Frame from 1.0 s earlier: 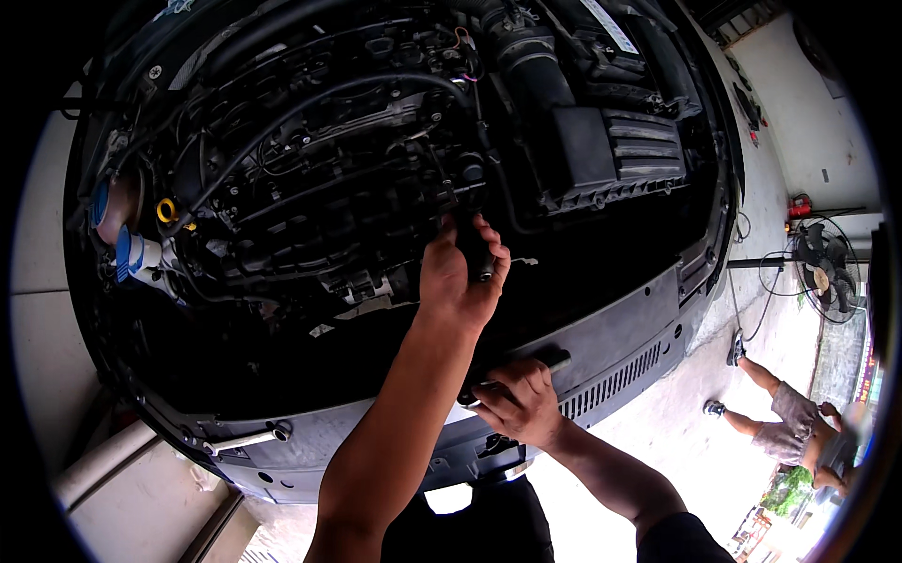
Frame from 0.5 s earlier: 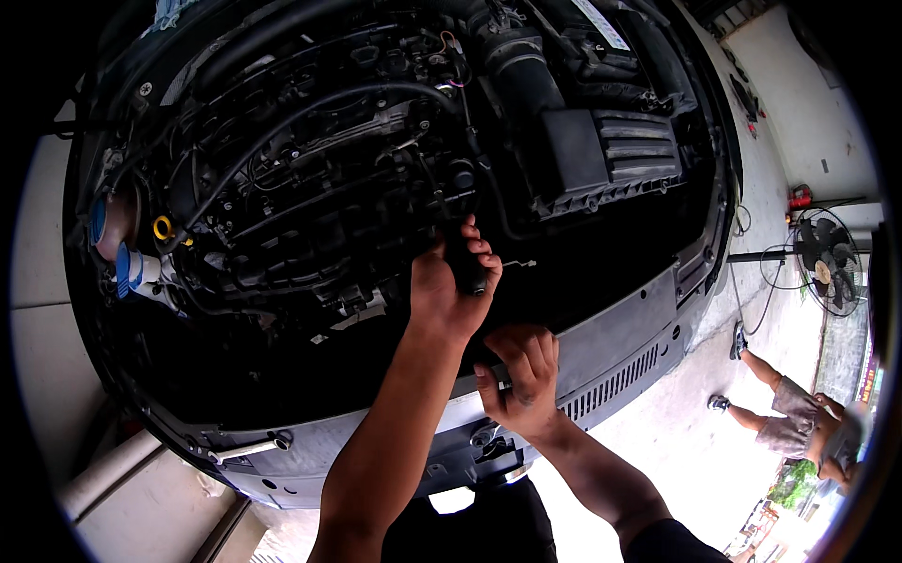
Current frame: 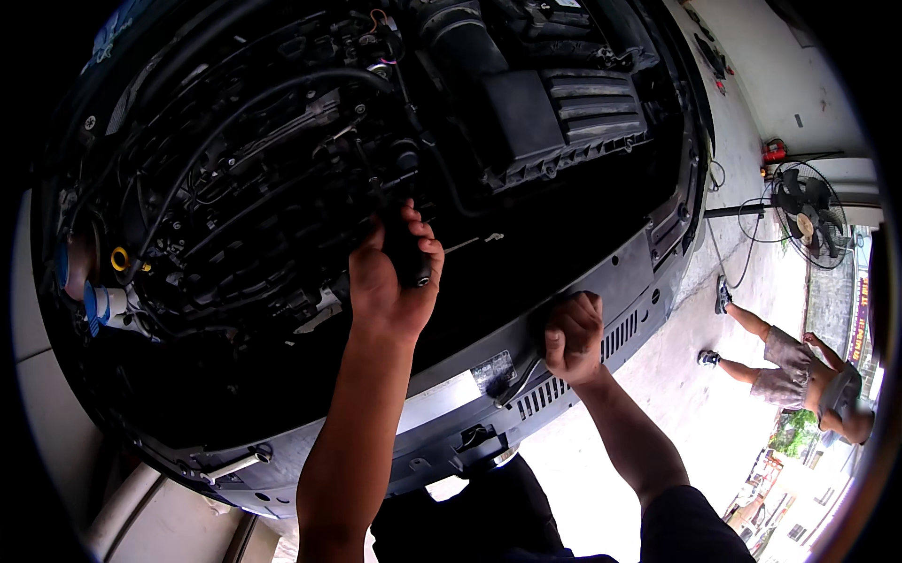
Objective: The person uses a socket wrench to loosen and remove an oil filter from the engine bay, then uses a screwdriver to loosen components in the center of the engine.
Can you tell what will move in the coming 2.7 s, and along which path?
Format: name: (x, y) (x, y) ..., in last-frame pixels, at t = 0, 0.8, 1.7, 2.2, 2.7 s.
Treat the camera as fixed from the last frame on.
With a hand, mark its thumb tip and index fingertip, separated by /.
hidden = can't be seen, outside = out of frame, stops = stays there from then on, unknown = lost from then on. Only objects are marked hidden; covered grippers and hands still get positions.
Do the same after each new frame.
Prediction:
ratchet wrench with green handle: (541, 360) (564, 313) stops
left hand: (378, 207)/(405, 203) (393, 209)/(421, 200) (360, 130)/(360, 123) (364, 130)/(320, 123) (350, 134)/(332, 132)
right hand: (543, 327)/(553, 330) (411, 240)/(417, 230) (397, 246)/(423, 215) (382, 254)/(416, 221) (384, 245)/(412, 220)

